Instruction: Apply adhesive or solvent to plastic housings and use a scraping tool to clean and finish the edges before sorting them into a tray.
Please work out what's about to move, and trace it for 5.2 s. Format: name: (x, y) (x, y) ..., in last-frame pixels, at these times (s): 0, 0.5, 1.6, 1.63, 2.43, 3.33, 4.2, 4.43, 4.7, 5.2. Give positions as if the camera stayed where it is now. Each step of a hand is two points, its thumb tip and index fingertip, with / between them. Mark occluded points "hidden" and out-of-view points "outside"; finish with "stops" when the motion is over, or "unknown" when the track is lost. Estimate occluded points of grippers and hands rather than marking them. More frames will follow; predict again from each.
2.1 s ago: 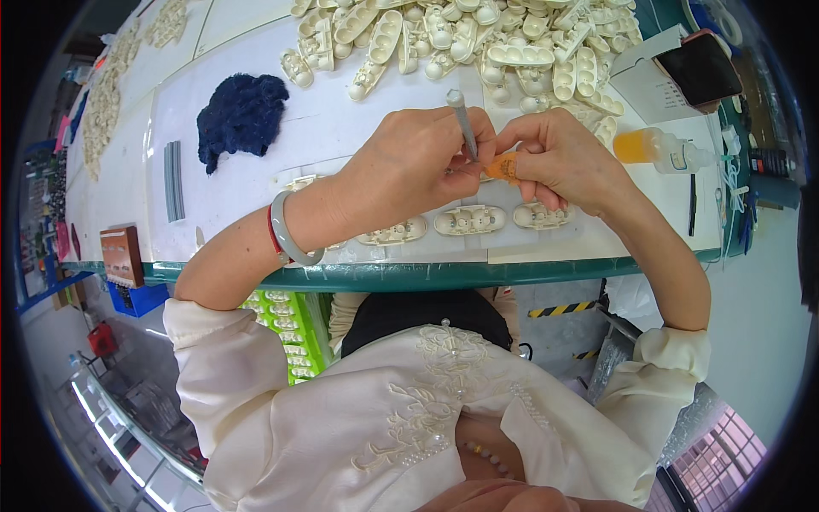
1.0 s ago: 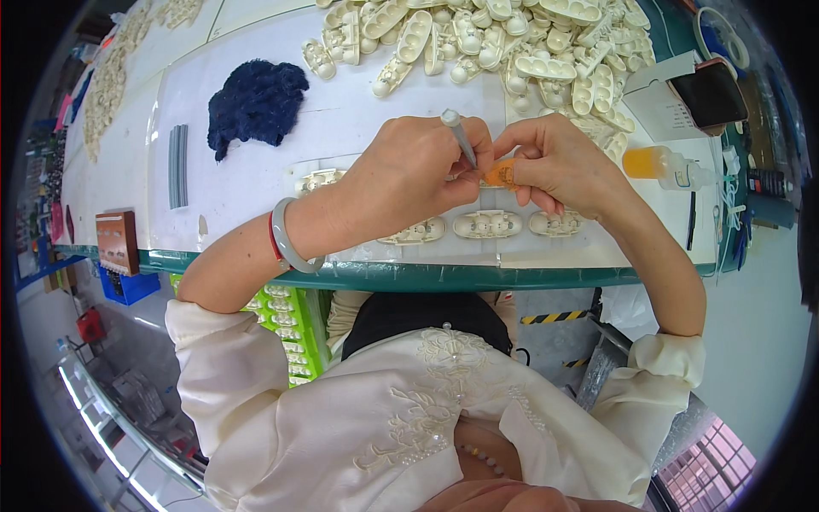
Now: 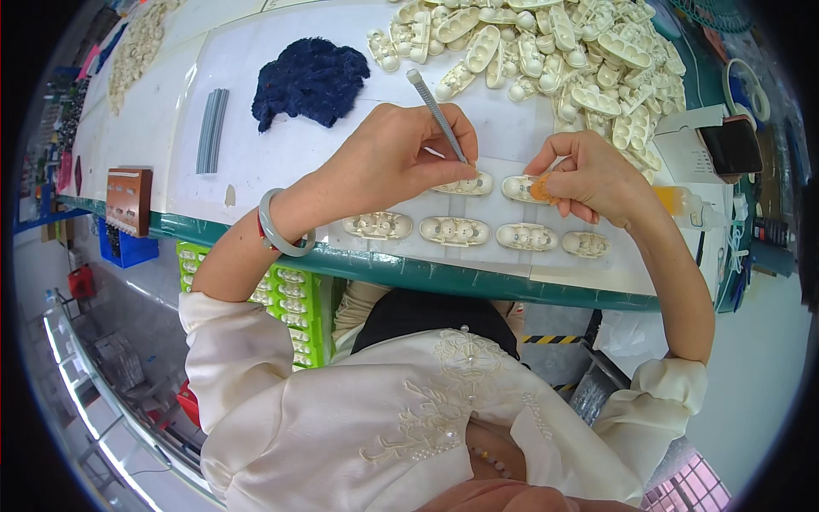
thin silver rod of stacked magnets: (439, 116) (460, 146) (421, 123) (423, 125) (339, 114) (351, 148) (317, 139) (327, 142) (327, 152) (329, 164)
left hand: (462, 177)/(460, 161) (460, 187)/(465, 175) (442, 180)/(440, 166) (441, 180)/(441, 166) (386, 153)/(384, 135) (384, 180)/(383, 172) (364, 171)/(357, 166) (359, 174)/(359, 168) (361, 180)/(361, 172) (360, 180)/(360, 173)
right hand: (541, 190)/(538, 183) (541, 185)/(526, 172) (487, 181)/(489, 179) (487, 181)/(489, 179) (461, 176)/(465, 175) (440, 166)/(430, 159) (401, 171)/(413, 166) (411, 167)/(412, 165) (397, 163)/(392, 161) (389, 162)/(394, 167)

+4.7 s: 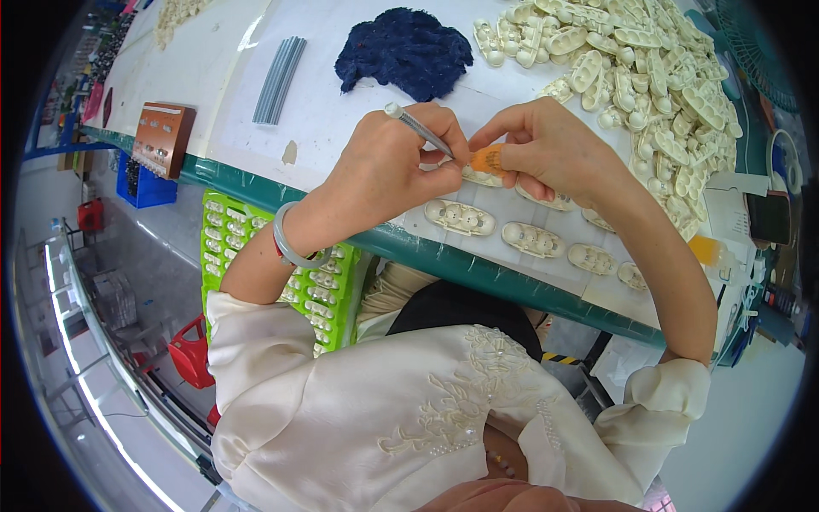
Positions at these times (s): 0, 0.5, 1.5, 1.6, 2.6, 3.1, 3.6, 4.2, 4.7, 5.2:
thin silver rod of stacked magnets: (421, 131) (421, 143) (452, 104) (468, 106) (599, 157) (589, 165) (547, 152) (633, 231) (626, 248) (624, 227)
left hand: (452, 168)/(454, 160) (449, 168)/(453, 161) (501, 145)/(498, 129) (518, 152)/(514, 138) (593, 209)/(596, 199) (581, 206)/(591, 201) (578, 205)/(581, 180) (633, 276)/(634, 266) (632, 276)/(635, 270) (629, 265)/(638, 249)
right hand: (491, 160)/(480, 156) (482, 157)/(484, 163) (627, 208)/(618, 196) (626, 212)/(617, 198) (613, 230)/(610, 214) (611, 216)/(609, 213) (604, 211)/(608, 207) (634, 288)/(635, 264) (643, 282)/(629, 272) (643, 277)/(633, 272)

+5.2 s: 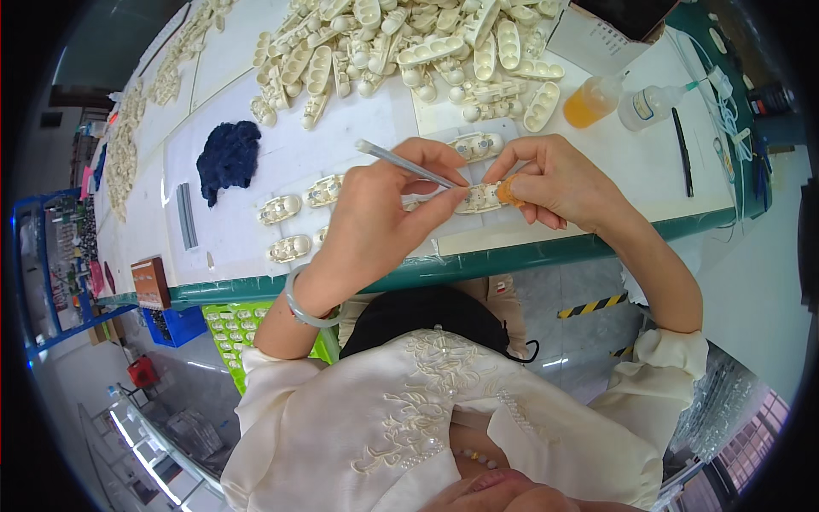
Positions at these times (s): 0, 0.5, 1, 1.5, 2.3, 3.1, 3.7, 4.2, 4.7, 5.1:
thin silver rod of stacked magnets: (409, 165) (437, 181) (444, 199) (404, 159) (373, 184) (386, 207) (327, 192) (375, 203) (376, 221) (285, 215)
left hand: (454, 194)/(453, 172) (458, 204)/(462, 194) (461, 208)/(467, 198) (444, 187)/(441, 175) (409, 215)/(408, 205) (410, 220)/(408, 211) (369, 213)/(364, 178) (393, 227)/(390, 218) (392, 228)/(384, 217) (325, 223)/(315, 197)
right hand: (507, 191)/(501, 192) (507, 194)/(495, 190) (497, 188)/(494, 192) (489, 191)/(488, 190) (489, 189)/(487, 192) (482, 188)/(465, 182) (436, 208)/(442, 204) (435, 207)/(440, 200) (418, 209)/(421, 209) (416, 209)/(418, 206)

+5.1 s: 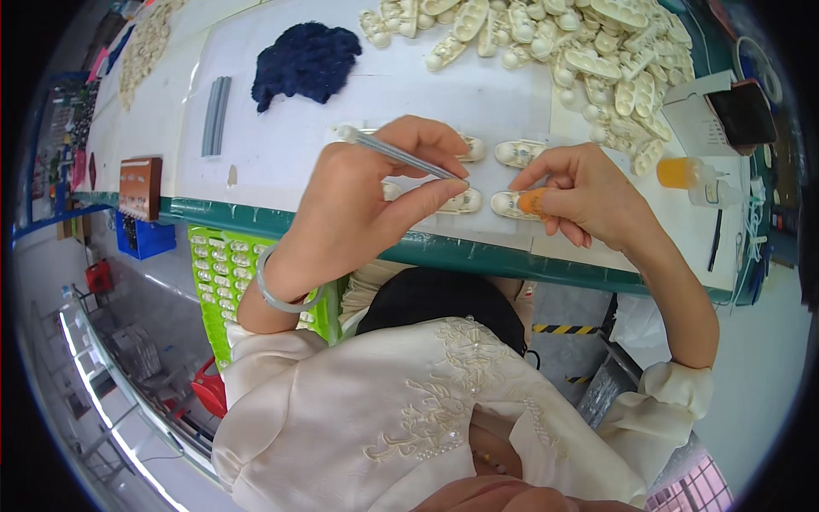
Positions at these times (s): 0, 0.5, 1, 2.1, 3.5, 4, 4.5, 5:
thin silver rod of stacked magnets: (402, 156) (415, 151) (434, 166) (406, 172) (331, 167) (351, 170) (358, 185) (303, 174)
left hand: (451, 185)/(451, 151) (446, 195)/(448, 187) (444, 201)/(447, 195) (423, 200)/(420, 193) (368, 191)/(365, 176) (372, 200)/(369, 187) (373, 200)/(369, 191) (344, 185)/(336, 160)
right hand: (533, 204)/(525, 199) (536, 202)/(525, 197) (526, 202)/(515, 194) (478, 196)/(474, 194) (458, 194)/(464, 191) (460, 195)/(466, 191) (400, 190)/(400, 193) (389, 190)/(402, 194)

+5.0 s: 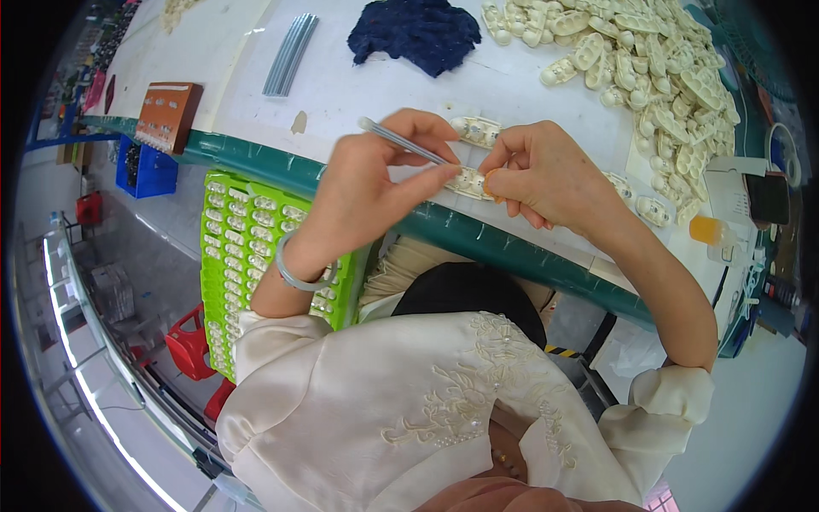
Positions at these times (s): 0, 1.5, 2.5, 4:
thin silver rod of stacked magnets: (406, 143) (358, 129) (495, 165) (514, 194)
left hand: (451, 168)/(447, 140) (417, 152)/(409, 135) (512, 202)/(515, 193) (518, 208)/(528, 204)
right hand: (492, 185)/(497, 192) (475, 176)/(482, 185) (556, 224)/(554, 208) (552, 209)/(550, 212)

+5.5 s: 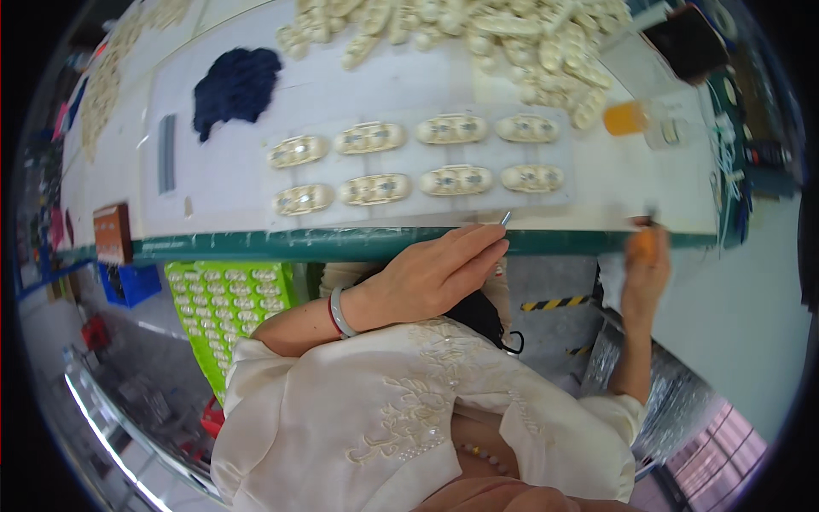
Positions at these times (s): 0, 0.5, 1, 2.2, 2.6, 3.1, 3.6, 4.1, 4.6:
thin silver rod of stacked magnets: (504, 220) (521, 227) (521, 229) (285, 243) (292, 184) (330, 162) (331, 164) (344, 176) (277, 148)
thin black scraping tool: (650, 218) (548, 233) (542, 232) (681, 183) stops
left hand: (479, 264)/(500, 244) (483, 275)/(510, 247) (485, 275)/(512, 249) (317, 250)/(308, 232) (321, 183)/(298, 126) (352, 190)/(351, 117) (351, 191)/(358, 125) (355, 199)/(359, 186) (324, 169)/(321, 157)
right hand: (641, 240)/(641, 222) (539, 256)/(562, 254) (537, 254)/(562, 260) (584, 210)/(588, 175) (415, 189)/(402, 163) (403, 187)/(404, 183) (391, 186)/(407, 189) (393, 184)/(406, 187) (383, 187)/(402, 187)

